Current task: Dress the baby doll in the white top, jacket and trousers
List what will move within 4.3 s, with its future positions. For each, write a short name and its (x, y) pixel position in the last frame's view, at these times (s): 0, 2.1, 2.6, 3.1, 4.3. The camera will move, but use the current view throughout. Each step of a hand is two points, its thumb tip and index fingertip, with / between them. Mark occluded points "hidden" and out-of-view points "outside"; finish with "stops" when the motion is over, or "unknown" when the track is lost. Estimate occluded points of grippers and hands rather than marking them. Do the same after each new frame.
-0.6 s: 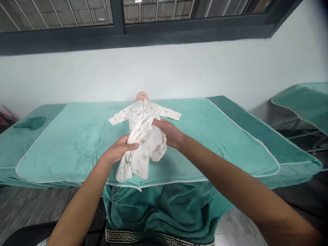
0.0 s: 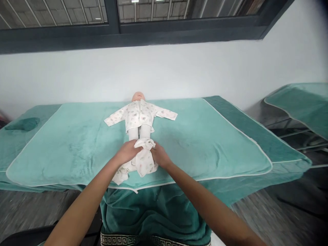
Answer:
white patterned baby trousers: (141, 161) (142, 144) (141, 136) (142, 135) (142, 139)
left hand: (144, 147)/(143, 147) (142, 130)/(140, 128) (144, 119)/(140, 120) (142, 118)/(141, 120) (142, 116)/(140, 120)
right hand: (148, 146)/(146, 146) (154, 130)/(154, 126) (143, 119)/(142, 121) (148, 118)/(149, 120) (145, 124)/(141, 124)

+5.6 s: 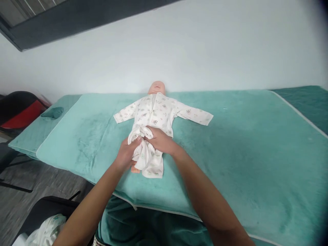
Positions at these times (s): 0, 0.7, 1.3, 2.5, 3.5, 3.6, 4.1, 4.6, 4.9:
white patterned baby trousers: (147, 154) (145, 169) (145, 168) (143, 151) (146, 156) stops
left hand: (142, 137)/(145, 137) (130, 164)/(132, 160) (128, 163)/(129, 167) unknown
right hand: (142, 136)/(142, 138) (142, 151)/(144, 147) (140, 159)/(144, 152) (148, 138)/(145, 136) (154, 128)/(157, 128) (154, 126)/(156, 129) (157, 123)/(160, 127) (162, 121)/(165, 125) (202, 127)/(206, 132)

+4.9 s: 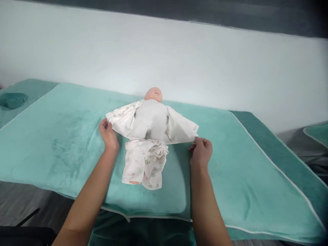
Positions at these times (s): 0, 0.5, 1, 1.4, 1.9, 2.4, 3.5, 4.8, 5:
white patterned baby trousers: (145, 163) (145, 163) (145, 163) (144, 163) (145, 159) (149, 150) (151, 148) (150, 151) (150, 152)
left hand: (111, 123)/(109, 120) (131, 124)/(135, 121) (136, 117)/(135, 110) (138, 140)/(138, 138) (136, 135)/(133, 137) (138, 114)/(135, 116) (141, 123)/(139, 124) (137, 117)/(138, 117) (137, 115)/(138, 117)
right hand: (195, 136)/(197, 140) (171, 141)/(172, 139) (169, 141)/(168, 140) (164, 150)/(163, 146) (167, 141)/(169, 143) (168, 117)/(171, 121) (167, 123)/(171, 125) (167, 120)/(168, 122) (168, 117)/(170, 120)

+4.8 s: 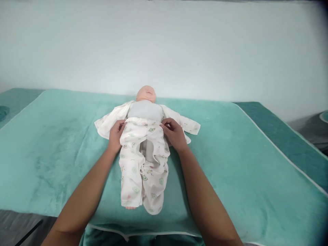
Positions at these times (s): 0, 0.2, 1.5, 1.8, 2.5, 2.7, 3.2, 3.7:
white patterned baby trousers: (144, 163) (145, 162) (145, 157) (146, 157) (148, 159) (147, 157) (146, 157) (146, 153)
left hand: (127, 123)/(128, 123) (127, 121)/(129, 122) (130, 113)/(129, 116) unknown
right hand: (161, 125)/(163, 126) (162, 121)/(165, 123) (153, 109)/(157, 113) (160, 116)/(161, 119) (158, 123)/(158, 123) (157, 125)/(156, 124) (156, 125)/(154, 119) (155, 125)/(154, 121)

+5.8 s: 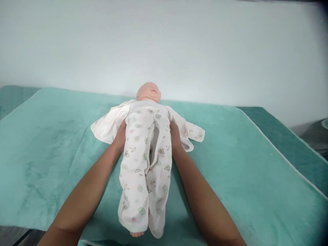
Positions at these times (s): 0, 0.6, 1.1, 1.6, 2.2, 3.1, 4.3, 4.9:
white patterned baby trousers: (147, 166) (146, 164) (147, 163) (146, 161) (145, 163) (146, 156) (148, 180) (147, 180)
right hand: (160, 126)/(156, 124) (163, 124)/(163, 121) (161, 124)/(161, 120) (162, 123)/(161, 119) (154, 113)/(157, 113) (166, 121)/(163, 114) (171, 223)/(169, 226) (168, 231)/(169, 235)

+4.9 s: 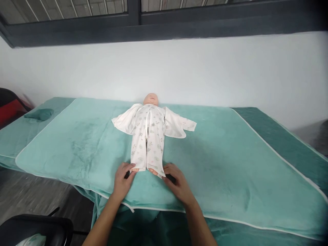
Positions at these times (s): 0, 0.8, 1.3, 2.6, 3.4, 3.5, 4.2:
white patterned baby trousers: (148, 139) (150, 134) (154, 134) (151, 141) stops
left hand: (135, 171)/(136, 166) (141, 129)/(144, 128) (145, 131)/(144, 130) (127, 144)/(132, 145) (122, 131)/(121, 134) stops
right hand: (162, 176)/(163, 179) (154, 133)/(152, 127) (154, 139)/(154, 136) (183, 137)/(180, 135) (166, 126)/(165, 124) (160, 131)/(157, 131) (154, 113)/(150, 109)

